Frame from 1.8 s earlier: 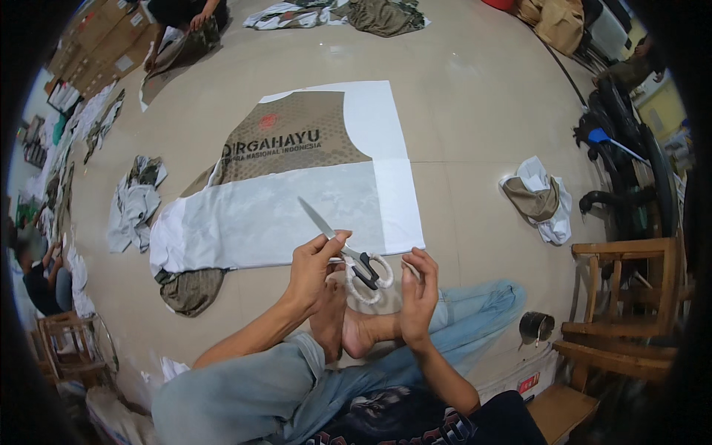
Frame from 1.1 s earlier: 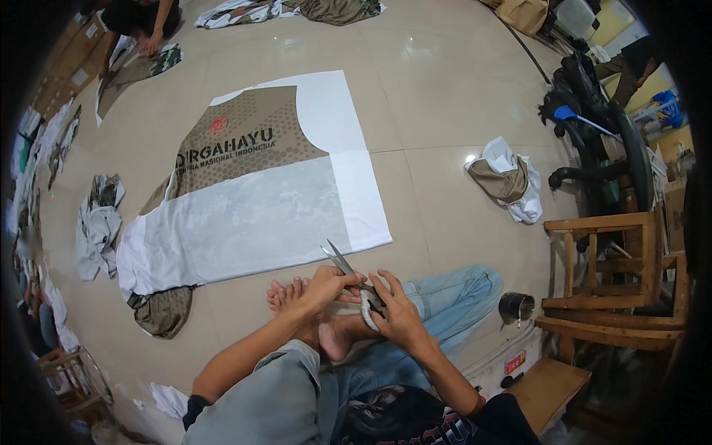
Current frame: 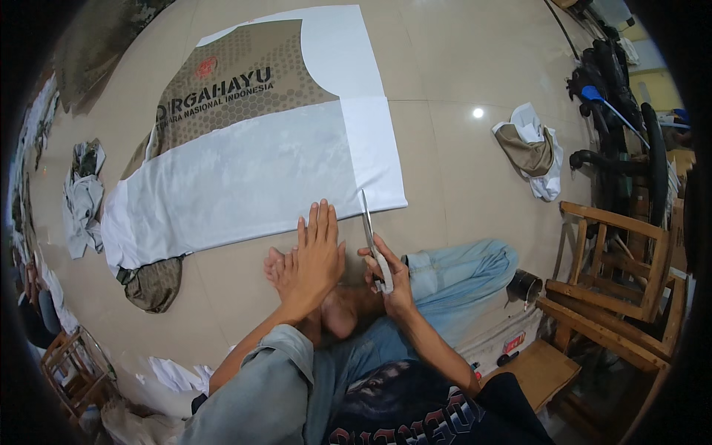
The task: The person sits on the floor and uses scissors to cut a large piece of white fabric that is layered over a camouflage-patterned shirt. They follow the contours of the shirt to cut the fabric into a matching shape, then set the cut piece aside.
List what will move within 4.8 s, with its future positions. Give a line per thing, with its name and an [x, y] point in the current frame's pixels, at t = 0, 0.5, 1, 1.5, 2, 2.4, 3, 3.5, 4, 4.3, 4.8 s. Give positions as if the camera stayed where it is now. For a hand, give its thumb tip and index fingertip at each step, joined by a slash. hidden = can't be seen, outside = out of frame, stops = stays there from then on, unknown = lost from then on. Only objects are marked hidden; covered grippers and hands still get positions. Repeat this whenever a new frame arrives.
white-handled scissors: [373, 245] [371, 246] [370, 249] [367, 228] [366, 230] [363, 214] [360, 199] [359, 190] [356, 178] [354, 163] [355, 153]
right hand: [376, 260]/[376, 236] [365, 264]/[372, 239] [365, 266]/[372, 243] [361, 246]/[368, 222] [359, 248]/[368, 224] [356, 229]/[363, 207] [353, 214]/[361, 193] [355, 207]/[361, 185] [348, 192]/[356, 173] [345, 174]/[354, 156] [346, 164]/[353, 146]

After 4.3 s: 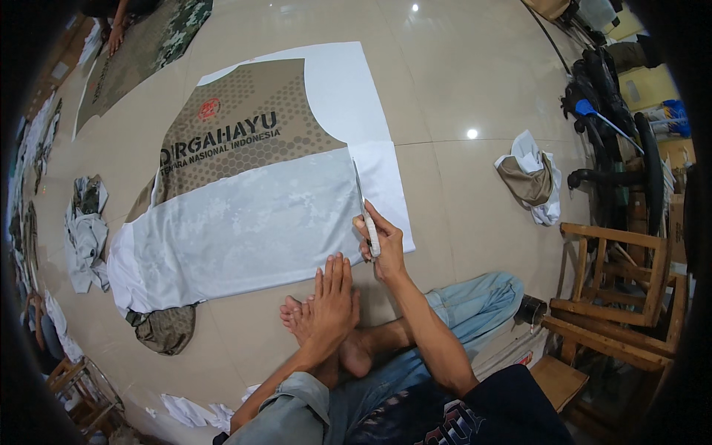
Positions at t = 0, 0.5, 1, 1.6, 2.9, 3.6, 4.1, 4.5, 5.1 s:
white-handled scissors: [365, 211] [365, 201] [362, 194] [360, 184] [379, 158] [364, 158] [357, 162] [345, 150] [338, 148]
right hand: [357, 224]/[364, 203] [358, 213]/[363, 194] [354, 206]/[362, 186] [352, 196]/[358, 178] [387, 171]/[376, 155] [365, 170]/[361, 154] [357, 176]/[356, 158] [343, 159]/[344, 145] [333, 159]/[337, 147]

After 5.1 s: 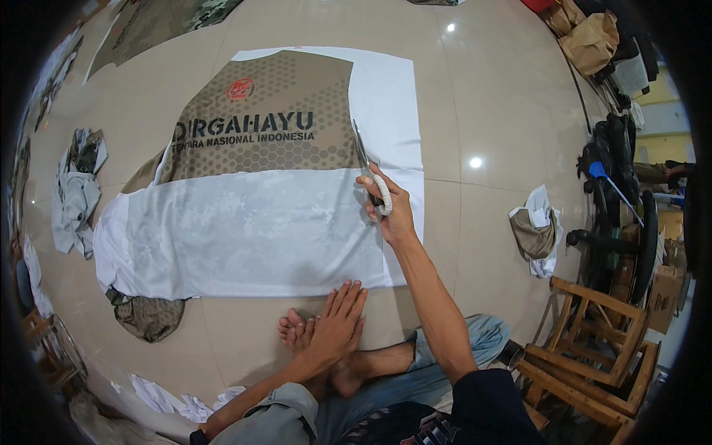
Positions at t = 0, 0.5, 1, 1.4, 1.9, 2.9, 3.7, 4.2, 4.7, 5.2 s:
white-handled scissors: [372, 170] [369, 174] [364, 157] [358, 153] [357, 143] [350, 115] [351, 96] [349, 87] [355, 74] [409, 111]
right hand: [366, 182]/[369, 167] [362, 185]/[368, 168] [356, 167]/[362, 152] [349, 159]/[357, 146] [347, 149]/[355, 138] [338, 119]/[349, 112] [343, 96]/[354, 93] [344, 85]/[355, 85] [348, 71]/[358, 70] [404, 110]/[403, 105]

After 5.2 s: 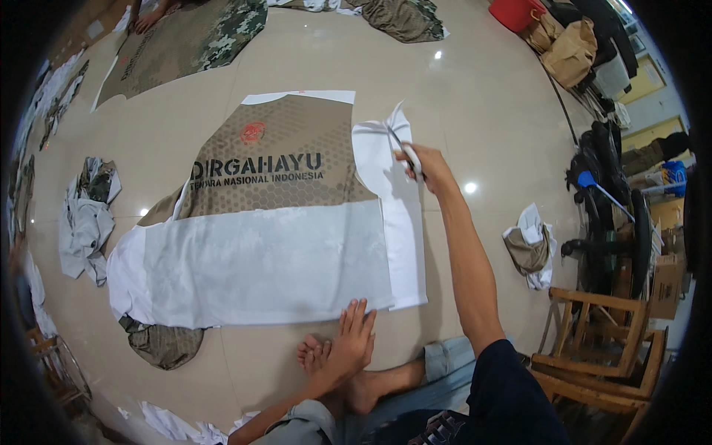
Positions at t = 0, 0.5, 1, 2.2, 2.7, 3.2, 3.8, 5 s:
white-handled scissors: [405, 150] [464, 342] [457, 311] [498, 278] [498, 278] [498, 278] [493, 282] [437, 325]
camouflage-printed shirt fabric: [273, 220] [273, 220] [273, 220] [244, 233] [290, 247] [323, 254] [336, 254] [335, 261]
white fabric offcut: [398, 206] [412, 323] [291, 363] [260, 435] stops
left hand: [371, 337]/[373, 310] [391, 348]/[414, 316] [268, 356]/[270, 346] [281, 246]/[291, 218] [202, 309]/[202, 298] [341, 388]/[350, 370] [413, 322]/[423, 289] unknown
right hand: [400, 149]/[399, 144] [459, 349]/[457, 331] [453, 314]/[457, 298] [353, 236]/[354, 232] [453, 257]/[456, 253] [469, 216]/[473, 210] [482, 291]/[500, 276] [421, 322]/[427, 306]

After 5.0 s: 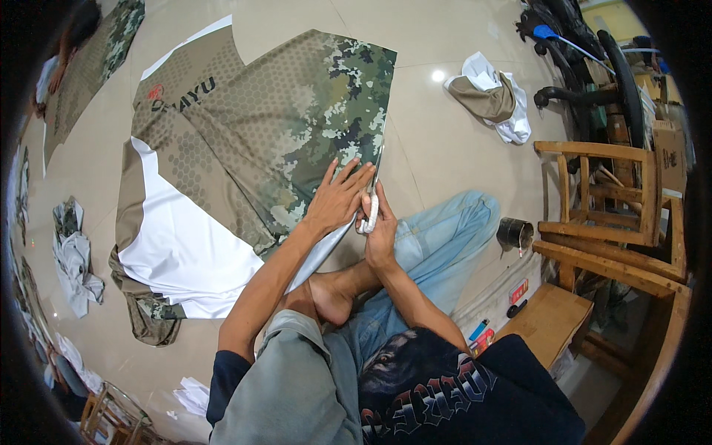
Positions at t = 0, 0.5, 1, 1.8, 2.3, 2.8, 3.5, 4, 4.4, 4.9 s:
white-handled scissors: [373, 195] [373, 197] [371, 199] [452, 158] stops
camouflage-printed shirt fabric: [250, 167] [250, 167] [250, 167] [250, 167] [220, 172] [246, 209] [183, 84] [151, 101] [213, 93] [229, 89]
right hand: [367, 200]/[375, 182] [368, 201]/[376, 184] [364, 201]/[374, 184] [444, 169]/[452, 156] [377, 73]/[385, 73] [596, 114]/[595, 95] outside [626, 65]/[620, 50] [549, 84]/[545, 75] [492, 75]/[487, 72]

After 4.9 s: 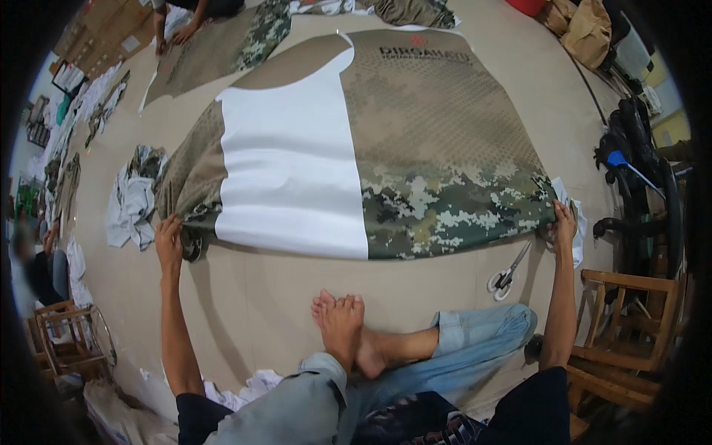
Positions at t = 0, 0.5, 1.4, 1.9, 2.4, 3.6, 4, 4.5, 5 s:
camouflage-printed shirt fabric: [356, 150] [352, 179] [349, 167] [341, 140] [336, 143] [340, 144] stops
left hand: [184, 229]/[179, 215] [224, 259]/[226, 263] [167, 270]/[160, 263] [176, 205]/[175, 196] [199, 180]/[199, 176] [240, 164]/[238, 159] [238, 157]/[236, 155] [243, 158]/[240, 151] [255, 157]/[248, 142]
right hand: [559, 202]/[556, 198] [559, 202]/[555, 196] [570, 201]/[567, 194] [539, 144]/[531, 141] [499, 119]/[498, 122] [438, 124]/[437, 117] [438, 117]/[439, 115] [440, 118]/[441, 116] [416, 143]/[427, 123]

